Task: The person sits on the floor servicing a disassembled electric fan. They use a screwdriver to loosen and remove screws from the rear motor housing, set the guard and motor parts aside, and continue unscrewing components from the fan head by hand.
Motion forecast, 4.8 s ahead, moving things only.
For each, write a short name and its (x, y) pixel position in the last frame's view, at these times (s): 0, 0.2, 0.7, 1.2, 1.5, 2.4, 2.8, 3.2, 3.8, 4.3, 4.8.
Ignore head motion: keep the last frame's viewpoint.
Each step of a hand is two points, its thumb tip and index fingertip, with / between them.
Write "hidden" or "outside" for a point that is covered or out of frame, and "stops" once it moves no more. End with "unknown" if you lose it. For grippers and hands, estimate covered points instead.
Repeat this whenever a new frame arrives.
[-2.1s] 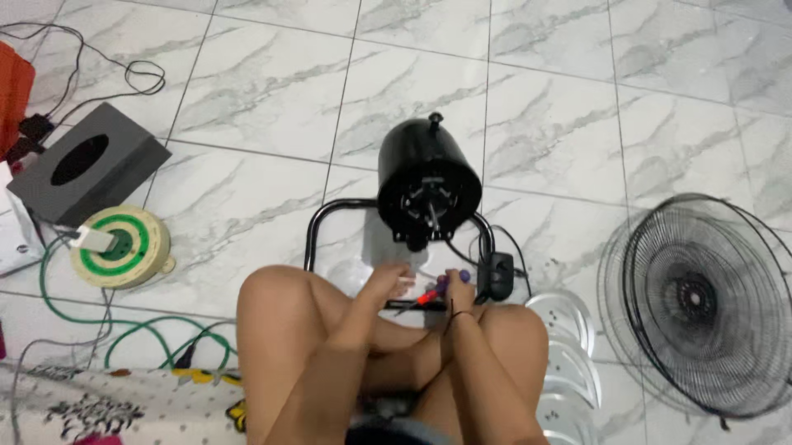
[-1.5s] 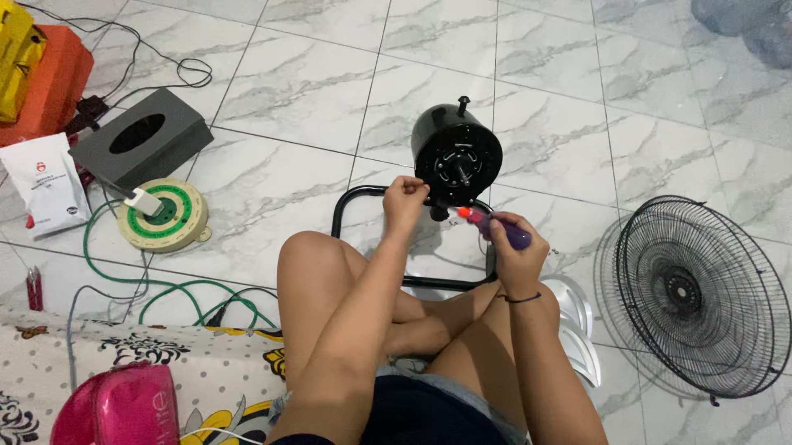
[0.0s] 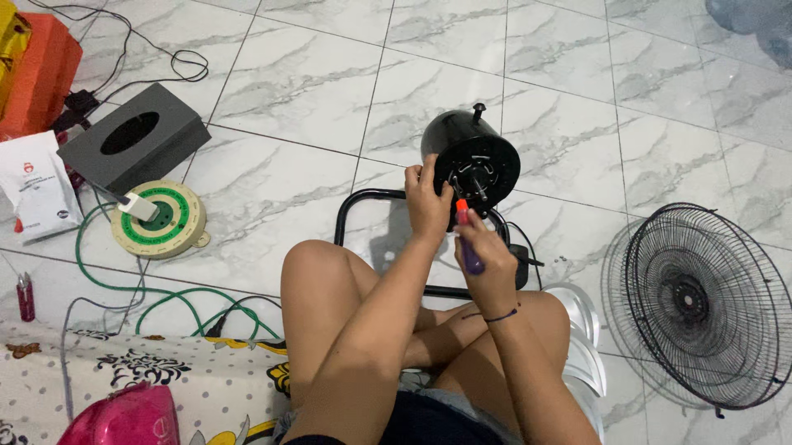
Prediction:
purple and orange screwdriver: (464, 219) (465, 219) (471, 208) (466, 211) (459, 213) (470, 216) (482, 222) (477, 235) (480, 224) (478, 221) (480, 217)
left hand: (447, 184)/(434, 154) (446, 185)/(434, 156) (445, 183)/(433, 153) (451, 190)/(461, 203) (452, 189)/(464, 197) (444, 136)/(433, 112) (439, 182)/(439, 122) (444, 185)/(436, 123) (449, 181)/(441, 125) stops
right hand: (459, 238)/(461, 225) (468, 246)/(458, 234) (489, 247)/(476, 239) (480, 249)/(463, 244) (447, 261)/(478, 221) (473, 243)/(482, 219) (489, 246)/(501, 230) (489, 255)/(473, 258) (482, 243)/(495, 245) (476, 242)/(492, 232) (488, 251)/(481, 229)

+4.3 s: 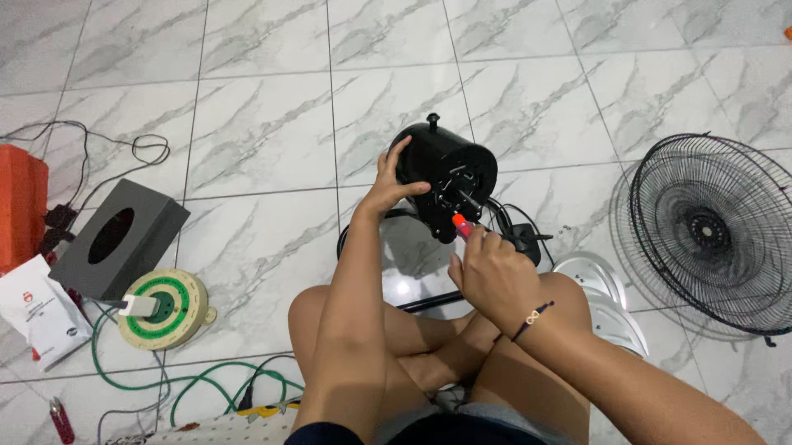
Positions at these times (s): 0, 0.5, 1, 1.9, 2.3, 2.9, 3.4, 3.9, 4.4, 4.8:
purple and orange screwdriver: (464, 229) (464, 227) (452, 226) stops
left hand: (430, 192)/(407, 137) (428, 191)/(404, 136) (401, 170)/(387, 156) (433, 213)/(447, 215) (428, 213)/(438, 218) (432, 211)/(443, 216) (429, 217)/(446, 218) (431, 214)/(444, 216) (429, 217)/(449, 213) (435, 216)/(448, 211)
right hand: (468, 251)/(482, 236) (482, 259)/(468, 238) (462, 265)/(453, 249) (446, 269)/(470, 253) (452, 271)/(449, 260) (454, 268)/(455, 257) (451, 274)/(458, 259) (456, 275)/(458, 261) (451, 271)/(463, 252) (449, 268)/(466, 249)

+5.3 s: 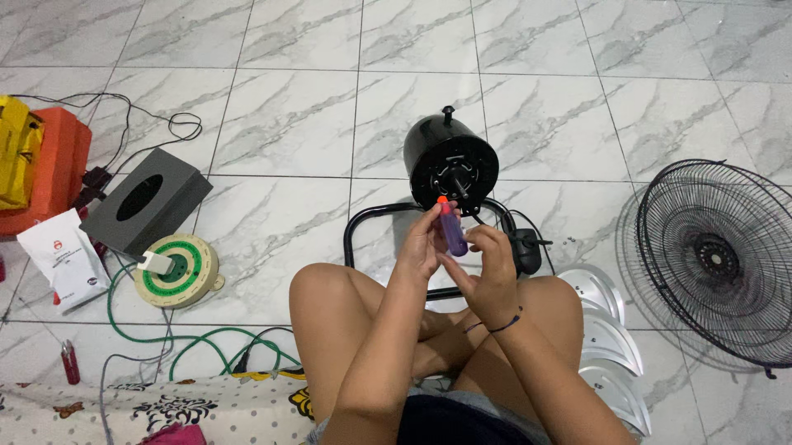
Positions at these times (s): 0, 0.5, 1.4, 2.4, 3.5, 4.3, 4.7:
right hand: (444, 254)/(464, 234) (442, 257)/(455, 235) (458, 256)/(460, 237) (455, 255)/(471, 235) (457, 250)/(481, 235) (456, 255)/(472, 235) (457, 253)/(474, 238)

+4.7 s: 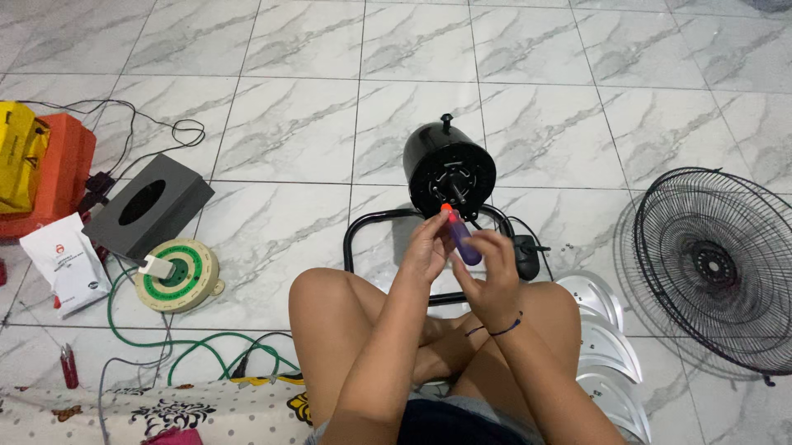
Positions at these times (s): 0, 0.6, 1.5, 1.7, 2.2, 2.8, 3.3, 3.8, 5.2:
left hand: (442, 210)/(452, 213) (440, 202)/(447, 205) (445, 183)/(450, 188) (441, 183)/(449, 187) (445, 188)/(450, 191) (437, 195)/(452, 197) (440, 198)/(449, 199) (442, 200)/(449, 198) (447, 201)/(454, 202)
right hand: (455, 258)/(471, 243) (450, 248)/(475, 233) (453, 235)/(474, 215) (457, 236)/(465, 220) (460, 233)/(474, 221) (456, 243)/(471, 229) (451, 251)/(471, 233) (454, 245)/(478, 229) (458, 243)/(479, 233)

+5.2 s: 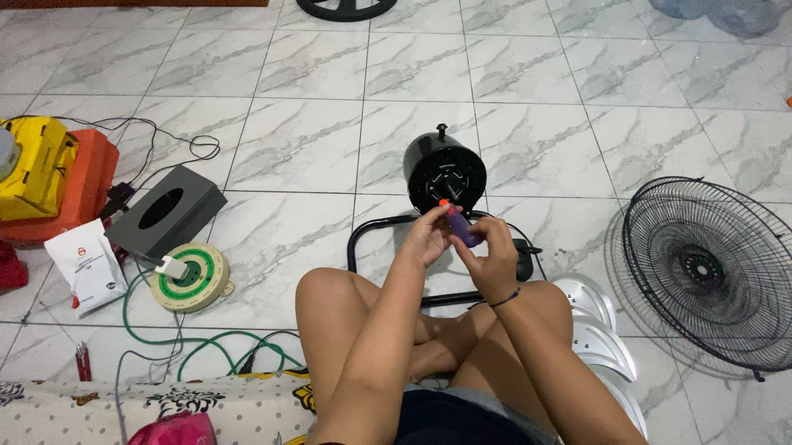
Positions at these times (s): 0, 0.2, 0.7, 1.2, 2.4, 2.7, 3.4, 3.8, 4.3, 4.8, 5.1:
left hand: (444, 203)/(451, 205) (445, 201)/(450, 205) (447, 201)/(451, 204) (444, 201)/(448, 205) (444, 204)/(456, 204) (448, 200)/(457, 203) (445, 202)/(453, 202) (429, 206)/(419, 196) (433, 198)/(430, 192) (425, 209)/(436, 208) (417, 207)/(431, 205)

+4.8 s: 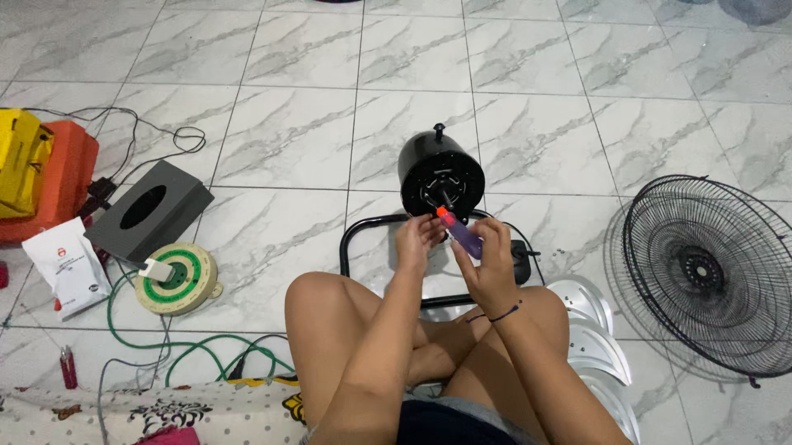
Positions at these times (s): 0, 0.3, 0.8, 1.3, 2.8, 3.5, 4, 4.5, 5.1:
purple and orange screwdriver: (449, 221) (447, 227) (443, 227) (458, 238) (514, 237) (504, 240) (515, 240) (498, 252) (475, 237)
left hand: (420, 211)/(432, 209) (412, 208)/(427, 206) (393, 213)/(417, 220) (403, 209)/(431, 210) (453, 265)/(450, 262) (445, 256)/(440, 249) (440, 258)/(429, 251) (415, 240)/(424, 237) (430, 213)/(422, 212)
right hand: (457, 244)/(472, 228) (460, 238)/(468, 227) (463, 244)/(470, 231) (493, 248)/(495, 242) (517, 250)/(518, 254) (510, 261)/(509, 264) (511, 263)/(509, 255) (505, 274)/(504, 261) (489, 255)/(488, 242)

